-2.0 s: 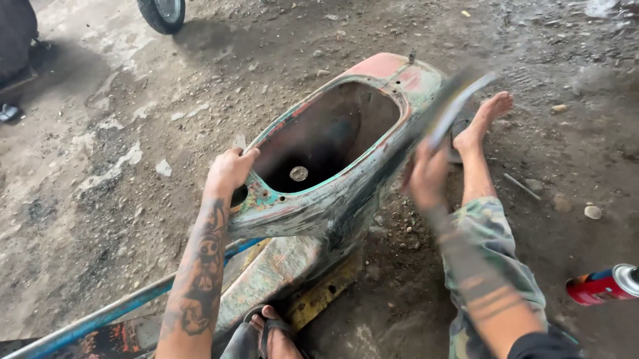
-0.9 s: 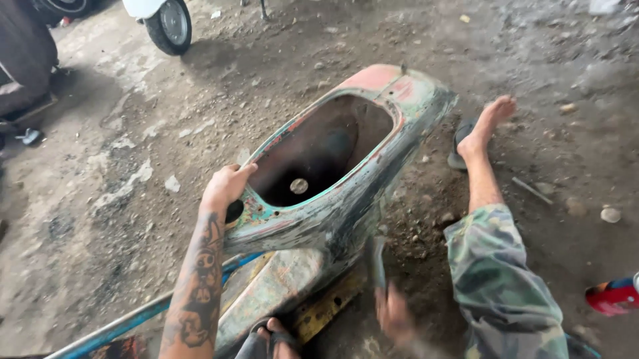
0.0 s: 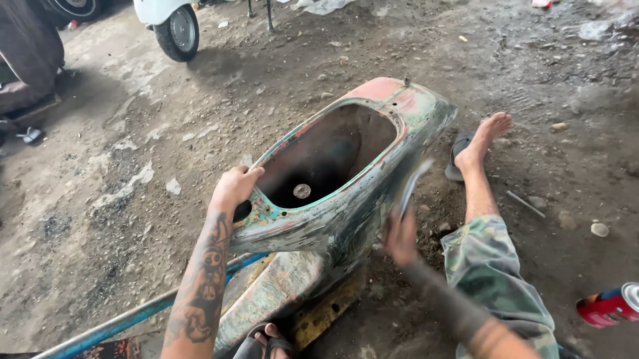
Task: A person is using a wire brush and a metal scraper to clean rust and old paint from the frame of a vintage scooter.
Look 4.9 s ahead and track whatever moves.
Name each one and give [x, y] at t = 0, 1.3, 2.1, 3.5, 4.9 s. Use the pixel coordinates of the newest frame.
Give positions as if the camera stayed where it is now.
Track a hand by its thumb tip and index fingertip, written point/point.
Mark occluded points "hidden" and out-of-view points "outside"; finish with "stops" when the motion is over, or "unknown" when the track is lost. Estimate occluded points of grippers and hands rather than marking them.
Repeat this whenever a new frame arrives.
wire brush with metal handle: [407, 189] [359, 295] [369, 283] [373, 251] [450, 101]
right hand: [394, 205]/[392, 202] [356, 323]/[367, 312] [368, 302]/[368, 306] [459, 103]/[521, 121] [434, 132]/[426, 146]

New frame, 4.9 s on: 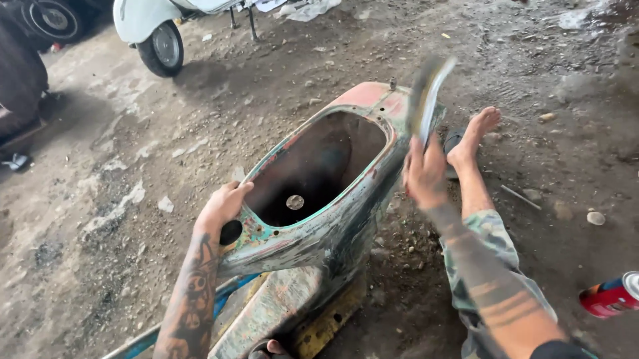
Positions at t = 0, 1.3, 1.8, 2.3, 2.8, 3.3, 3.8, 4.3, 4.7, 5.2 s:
wire brush with metal handle: [427, 103] [405, 190] [353, 307] [445, 119] [382, 235] [361, 268] [446, 122] [351, 213] [342, 209] [376, 184]
right hand: [414, 134]/[408, 148] [485, 112]/[492, 120] [359, 354]/[359, 334] [428, 137]/[412, 168] [476, 108]/[493, 120] [419, 174]/[452, 179] [430, 152]/[469, 115] [364, 242]/[375, 240] [351, 247]/[362, 244] [375, 221]/[392, 212]

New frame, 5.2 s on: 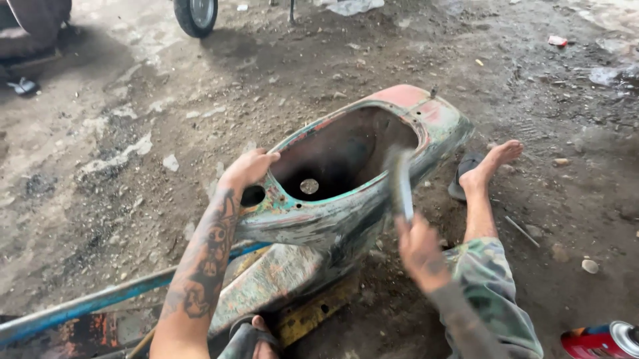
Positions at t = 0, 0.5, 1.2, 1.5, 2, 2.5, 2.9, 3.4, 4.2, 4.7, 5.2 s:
wire brush with metal handle: [401, 185] [402, 256] [400, 289] [352, 169] [402, 279] [355, 150] [403, 252] [376, 202] [380, 204] [341, 162] [404, 259]
right hand: [393, 221]/[409, 216] [407, 292]/[413, 296] [408, 314]/[415, 304] [370, 209]/[378, 212] [407, 306]/[420, 300] [368, 191]/[375, 198] [409, 286]/[416, 283] [386, 234]/[389, 235] [388, 238]/[389, 237] [362, 198]/[367, 202] [412, 284]/[417, 288]

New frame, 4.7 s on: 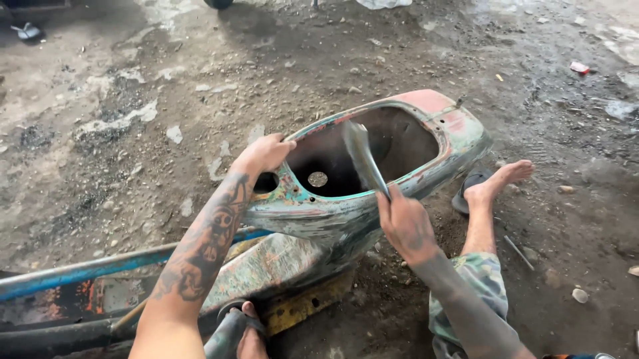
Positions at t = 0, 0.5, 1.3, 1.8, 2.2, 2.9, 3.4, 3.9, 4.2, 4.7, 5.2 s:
wire brush with metal handle: [364, 159] [409, 264] [404, 245] [346, 153] [418, 255] [397, 246] [358, 135] [407, 250] [355, 143] [406, 260] [355, 211]
right hand: [381, 198]/[384, 203] [415, 290]/[419, 295] [414, 275]/[417, 272] [362, 191]/[369, 195] [424, 285]/[426, 286] [407, 282]/[415, 268] [370, 177]/[377, 186] [414, 283]/[419, 282] [365, 186]/[373, 189] [414, 292]/[416, 297] [366, 248]/[368, 245]

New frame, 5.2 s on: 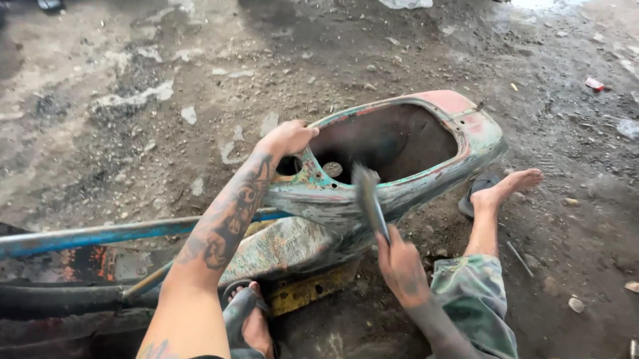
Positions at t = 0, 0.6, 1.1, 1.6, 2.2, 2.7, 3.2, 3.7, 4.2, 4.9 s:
wire brush with metal handle: [370, 202] [371, 128] [482, 195] [466, 176] [430, 240] [451, 106] [435, 232] [428, 235] [465, 117] [472, 105]
right hand: [380, 239]/[380, 237] [371, 175]/[378, 179] [467, 216]/[467, 223] [451, 205]/[454, 220] [430, 263]/[426, 263] [448, 152]/[452, 154] [506, 186]/[512, 199] [465, 217]/[469, 227] [454, 157]/[459, 160] [460, 144]/[467, 154]

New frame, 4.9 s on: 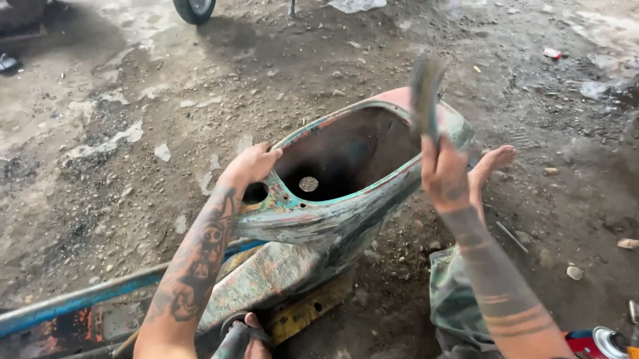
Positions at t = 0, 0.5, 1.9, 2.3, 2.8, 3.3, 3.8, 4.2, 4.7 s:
wire brush with metal handle: [426, 101] [417, 269] [387, 219] [416, 194] [406, 209] [415, 214] [412, 207] [423, 188] [405, 195]
left hand: [283, 150]/[273, 154] [274, 149]/[269, 154] [279, 146]/[271, 147] [279, 147]/[267, 142] [280, 150]/[258, 162] [272, 151]/[251, 167] [273, 149]/[258, 163] [273, 150]/[260, 162] [274, 154]/[264, 165]
right hand: [423, 141]/[433, 148] [476, 136]/[501, 160] [404, 237]/[401, 236] [410, 217]/[402, 216] [421, 228]/[417, 240] [422, 237]/[424, 245] [420, 228]/[415, 241] [418, 215]/[415, 238] [417, 220]/[424, 233]

